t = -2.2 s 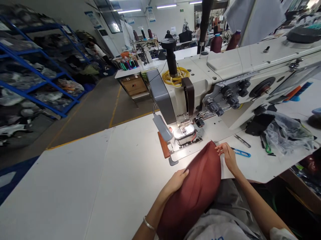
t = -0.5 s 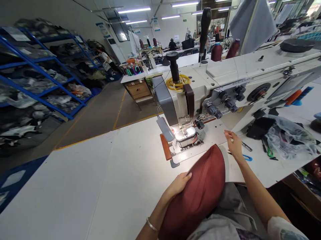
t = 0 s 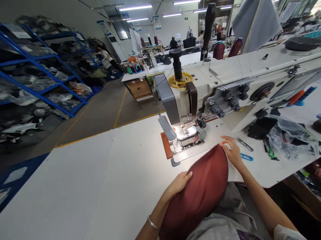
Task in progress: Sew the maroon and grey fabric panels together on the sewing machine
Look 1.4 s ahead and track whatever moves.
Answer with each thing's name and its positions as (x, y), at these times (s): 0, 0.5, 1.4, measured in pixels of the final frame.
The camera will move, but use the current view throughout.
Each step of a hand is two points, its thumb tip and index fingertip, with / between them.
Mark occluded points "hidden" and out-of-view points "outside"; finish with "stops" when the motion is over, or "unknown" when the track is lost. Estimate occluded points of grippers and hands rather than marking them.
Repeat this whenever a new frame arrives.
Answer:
maroon fabric panel: (198, 190) (196, 193) (188, 178)
left hand: (194, 172)/(195, 179) (188, 177)/(188, 183) (187, 139)/(187, 140)
right hand: (223, 143)/(222, 144) (212, 154)/(208, 151) (193, 137)/(189, 135)

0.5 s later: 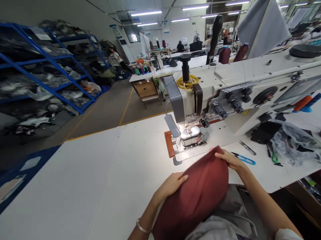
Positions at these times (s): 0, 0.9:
maroon fabric panel: (197, 192) (190, 177)
left hand: (189, 176)/(189, 183) (190, 139)/(190, 139)
right hand: (214, 154)/(209, 152) (195, 137)/(192, 135)

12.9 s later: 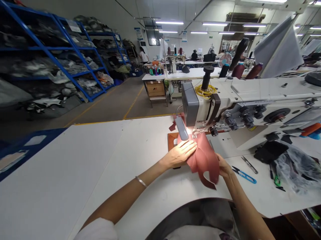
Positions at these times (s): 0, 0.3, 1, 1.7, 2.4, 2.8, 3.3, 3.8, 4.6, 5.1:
maroon fabric panel: (202, 155) (203, 156) (202, 154) (201, 151) (200, 147) (200, 146) (201, 145) (201, 145) (201, 145) (189, 145)
left hand: (189, 154)/(198, 148) (192, 152)/(197, 151) (190, 152)/(192, 154) (188, 151)/(192, 152) (188, 147)/(191, 149) (187, 145)/(193, 145) (194, 147)/(198, 144) (193, 147)/(198, 144) (193, 147)/(197, 145) (184, 144)/(183, 147)

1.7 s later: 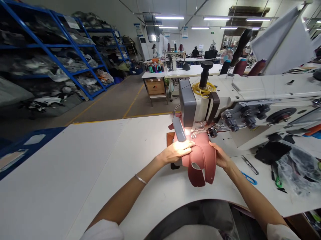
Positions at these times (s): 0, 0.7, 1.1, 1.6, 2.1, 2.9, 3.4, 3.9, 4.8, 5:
maroon fabric panel: (200, 152) (199, 148) (199, 147) (200, 146) (200, 146) (200, 146) (188, 146) (174, 154) (166, 146) (166, 145)
blue thread snips: (248, 178) (248, 178) (248, 178) (248, 178) (248, 178) (248, 178) (248, 178) (243, 178) (172, 161) (171, 160)
left hand: (186, 152)/(190, 153) (186, 148)/(190, 149) (186, 146)/(192, 146) (192, 148)/(197, 145) (192, 148)/(196, 145) (192, 148)/(196, 146) (182, 145)/(182, 148) (172, 175)/(178, 174) (166, 169)/(170, 167) (165, 169)/(170, 167)
right hand: (207, 143)/(202, 144) (207, 137)/(209, 140) (207, 136)/(207, 139) (208, 144)/(205, 142) (207, 145)/(204, 143) (208, 145)/(205, 144) (193, 128)/(194, 131) (241, 178)/(242, 174) (173, 162)/(178, 162) (173, 162)/(179, 162)

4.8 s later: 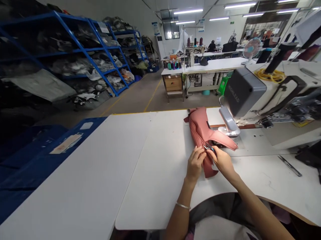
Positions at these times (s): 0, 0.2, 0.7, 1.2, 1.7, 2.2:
right hand: (209, 151)/(211, 152) (209, 151)/(212, 152) (210, 151)/(215, 153) stops

